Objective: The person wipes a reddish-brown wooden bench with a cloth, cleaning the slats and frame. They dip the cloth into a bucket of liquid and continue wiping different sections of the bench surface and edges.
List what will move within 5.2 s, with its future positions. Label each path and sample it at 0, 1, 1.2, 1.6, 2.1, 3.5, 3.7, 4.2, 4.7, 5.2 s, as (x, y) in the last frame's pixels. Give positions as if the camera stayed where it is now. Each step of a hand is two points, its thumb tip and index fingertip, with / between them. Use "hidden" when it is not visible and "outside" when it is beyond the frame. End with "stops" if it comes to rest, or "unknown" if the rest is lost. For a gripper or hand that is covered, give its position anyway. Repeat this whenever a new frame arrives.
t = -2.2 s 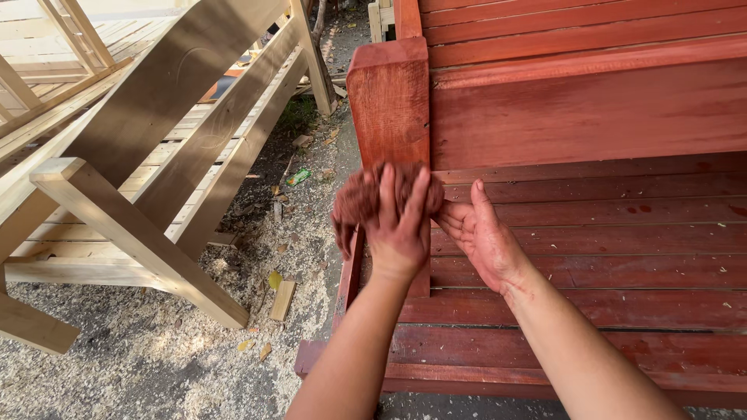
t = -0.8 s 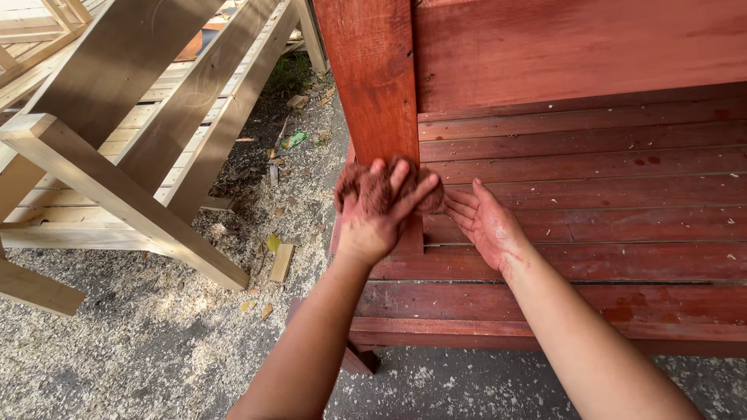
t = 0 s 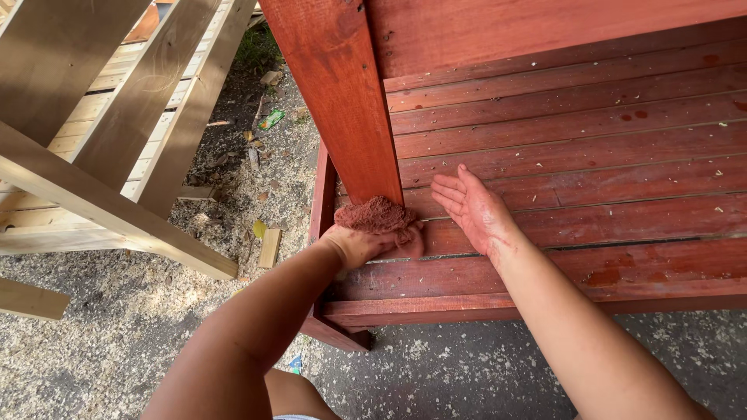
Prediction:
reddish-brown cloth rag: (379, 219) (355, 223) (325, 216) (387, 249) (384, 220) (380, 174) (366, 69) (389, 117) (422, 224) (408, 191)
left hand: (379, 253)/(405, 243) (363, 240)/(395, 225) (345, 245)/(369, 231) (385, 243)/(390, 229) (353, 206)/(344, 187) (380, 171)/(310, 137) (369, 73)/(248, 3) (368, 114)/(283, 56) (387, 222)/(338, 193) (327, 155)/(345, 127)
right hand: (460, 159)/(431, 173) (463, 183)/(441, 193) (436, 202)/(430, 198) (405, 233)/(398, 225) (397, 202)/(410, 186) (381, 172)/(424, 135) (379, 98)/(438, 83) (385, 117)/(424, 109) (443, 187)/(421, 187) (377, 193)/(374, 165)

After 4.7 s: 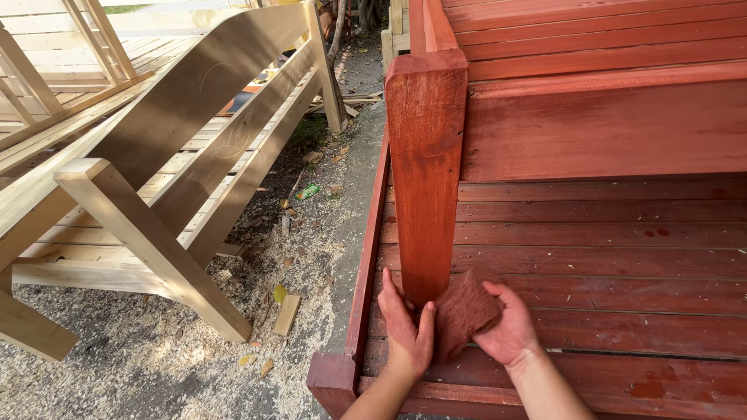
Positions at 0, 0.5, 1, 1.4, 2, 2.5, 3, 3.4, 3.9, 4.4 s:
reddish-brown cloth rag: (461, 313) (452, 278) (440, 277) (431, 233) (427, 229) (447, 232) (431, 316) (440, 319) (434, 326) (437, 293)
left hand: (427, 306)/(383, 271) (385, 236)/(400, 214) (379, 243)/(395, 225) (375, 241)/(388, 222) (378, 235)/(393, 217) (377, 241)/(392, 220) (373, 240)/(383, 224) (373, 241)/(386, 223) (376, 243)/(397, 231) (381, 242)/(393, 221)
right hand: (484, 279)/(462, 276) (423, 276)/(421, 249) (434, 253)/(433, 225) (416, 232)/(420, 203) (405, 250)/(420, 202) (443, 209)/(423, 186) (445, 261)/(417, 256) (450, 216)/(412, 216) (444, 268)/(416, 259) (436, 244)/(437, 223)

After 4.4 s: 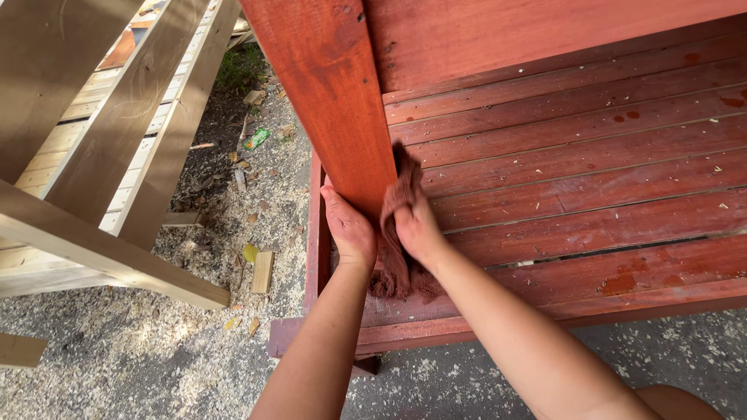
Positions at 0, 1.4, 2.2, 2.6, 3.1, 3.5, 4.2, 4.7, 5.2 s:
reddish-brown cloth rag: (396, 228) (399, 209) (399, 175) (335, 7) outside (207, 85) (348, 96) outside (372, 124)
left hand: (322, 184)/(335, 155) (302, 197)/(311, 187) (340, 220)/(377, 199) (320, 178)/(364, 160) outside (179, 67)/(200, 57) (300, 101)/(316, 69) outside (399, 62)/(407, 100)
right hand: (385, 174)/(385, 149) (415, 172)/(416, 144) (376, 197)/(353, 153) (326, 52)/outside outside outside outside outside outside

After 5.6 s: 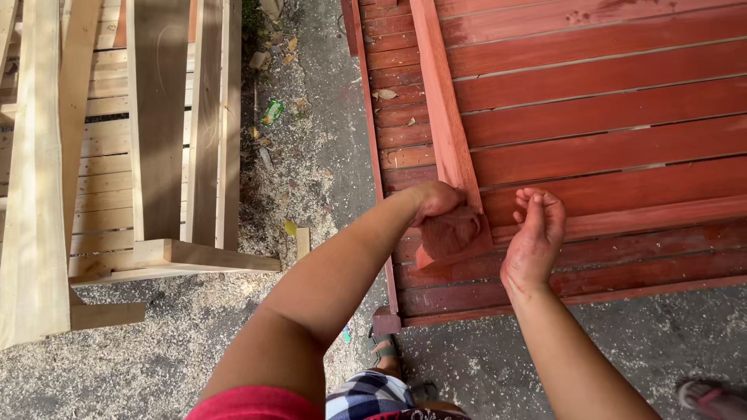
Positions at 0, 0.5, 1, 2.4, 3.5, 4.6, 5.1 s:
reddish-brown cloth rag: (451, 232) (435, 240) (437, 282) (415, 254) (419, 265) (419, 267) (434, 263)
left hand: (468, 200)/(472, 214) (454, 242)/(454, 250) (440, 264)/(443, 270) (419, 252)/(423, 242) (429, 264)/(423, 252) (423, 263)/(424, 260) (440, 275)/(447, 268)
right hand: (538, 200)/(532, 196) (525, 276)/(525, 274) (476, 319)/(478, 310) (463, 318)/(458, 313) (473, 317)/(467, 316) (483, 341)/(474, 336) (484, 318)/(479, 309)

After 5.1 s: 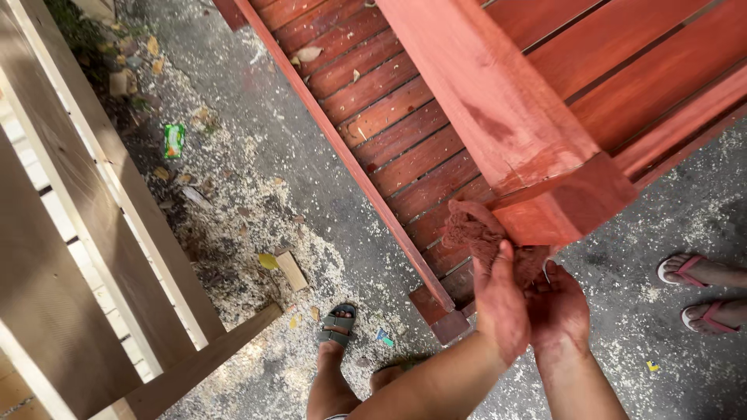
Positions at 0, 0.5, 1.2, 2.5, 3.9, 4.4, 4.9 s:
reddish-brown cloth rag: (482, 233) (469, 190) (544, 112) outside outside outside outside
left hand: (501, 245)/(498, 231) (450, 185)/(469, 165) (593, 135)/(559, 117) outside outside outside outside
right hand: (554, 265)/(544, 258) (577, 260)/(563, 258) (685, 175)/(693, 172) outside outside outside outside

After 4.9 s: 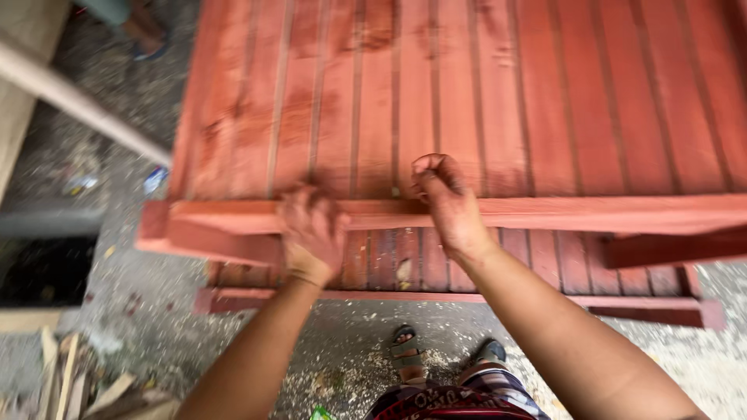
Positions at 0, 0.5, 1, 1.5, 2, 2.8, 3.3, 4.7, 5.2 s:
reddish-brown cloth rag: (309, 192) (543, 195) (525, 191) (290, 196) (227, 175) (153, 114) (165, 132) (195, 31) (275, 18)
left hand: (338, 210)/(316, 187) (558, 239)/(578, 211) (543, 226)/(555, 198) (288, 223)/(301, 181) (218, 178)/(212, 135) (116, 89)/(155, 86) (110, 110)/(164, 125) (177, 12)/(210, 21) outside
right hand: (421, 176)/(417, 168) (602, 187)/(605, 178) (571, 152)/(577, 142) (362, 147)/(361, 139) (251, 157)/(254, 153) (164, 99)/(165, 100) (169, 122)/(179, 112) (218, 70)/(223, 67) (309, 60)/(312, 60)

